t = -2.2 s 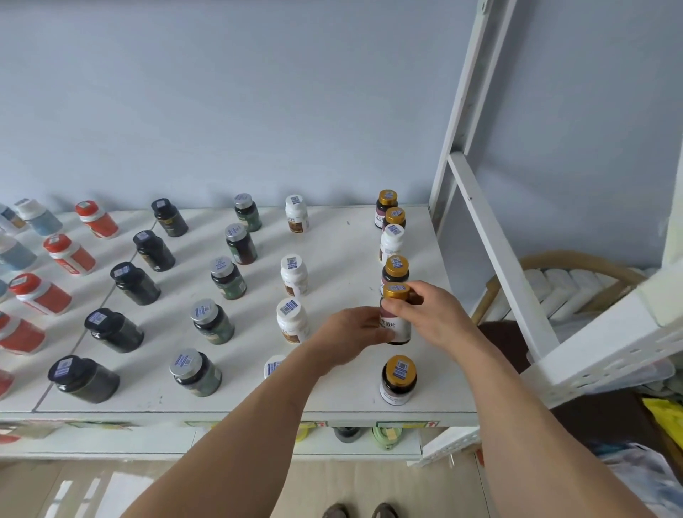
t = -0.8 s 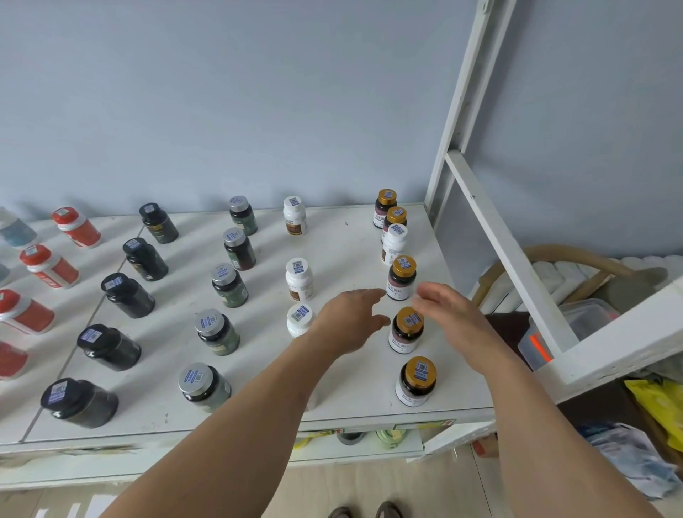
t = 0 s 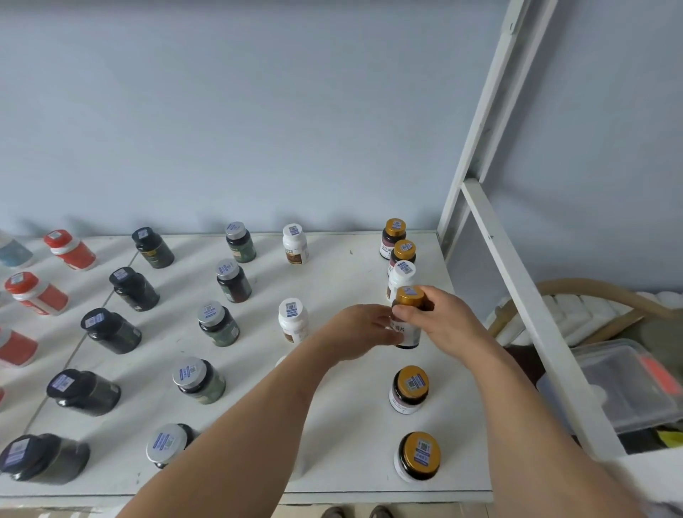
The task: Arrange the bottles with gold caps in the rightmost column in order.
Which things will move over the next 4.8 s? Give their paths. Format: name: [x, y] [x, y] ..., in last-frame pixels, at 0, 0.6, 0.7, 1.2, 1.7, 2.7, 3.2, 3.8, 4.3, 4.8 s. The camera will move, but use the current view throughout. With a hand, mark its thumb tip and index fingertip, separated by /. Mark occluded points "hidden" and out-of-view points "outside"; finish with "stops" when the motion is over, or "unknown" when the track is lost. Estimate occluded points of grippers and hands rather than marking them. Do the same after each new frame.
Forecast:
dark bottle with gold cap: [407, 317] [402, 317] [403, 317] [402, 332] stops
white bottle with white cap: [401, 278] [401, 278] [401, 278] [401, 278] [401, 282] [399, 263] [385, 266] [330, 265] [298, 271] [295, 270]
left hand: [402, 334]/[396, 316] [400, 330]/[395, 317] [401, 330]/[396, 317] [383, 324]/[382, 298] [385, 304]/[380, 275] [392, 286]/[393, 277] [361, 274]/[355, 264] [302, 261]/[299, 256] [274, 264]/[269, 264] [290, 254]/[287, 254]
right hand: [395, 304]/[401, 295] [392, 291]/[401, 299] [393, 292]/[402, 297] [391, 335]/[402, 312] [392, 280]/[406, 263] [388, 247]/[399, 249] [374, 260]/[384, 244] [318, 265]/[327, 249] [288, 277]/[296, 257] [300, 263]/[317, 239]

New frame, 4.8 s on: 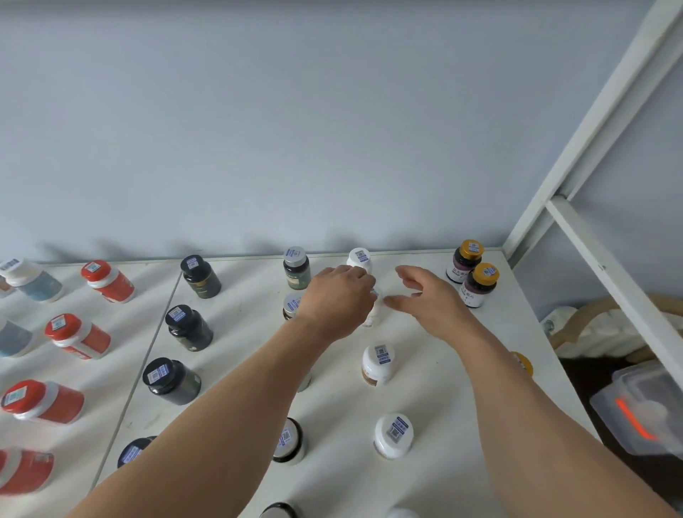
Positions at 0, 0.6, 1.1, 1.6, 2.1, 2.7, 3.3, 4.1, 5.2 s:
dark bottle with gold cap: [478, 284] [479, 286] [482, 282] [485, 277] [486, 286] [480, 312] stops
dark bottle with gold cap: [463, 261] [463, 261] [463, 261] [463, 261] [463, 261] [463, 261] [466, 261] [467, 246] [461, 264]
left hand: [375, 288]/[366, 286] [457, 303]/[444, 286] [490, 304]/[469, 282] [495, 292]/[482, 289] [466, 299]/[456, 276] [465, 292]/[456, 278] [461, 274]/[452, 265] [473, 268]/[457, 258] [451, 270]/[438, 245]
right hand: [384, 297]/[396, 267] [472, 284]/[482, 269] [481, 262]/[492, 259] [481, 254]/[486, 261] [483, 271]/[487, 264] [473, 311]/[484, 290] [461, 263]/[470, 240] [460, 228]/[468, 227] [450, 262]/[463, 247]

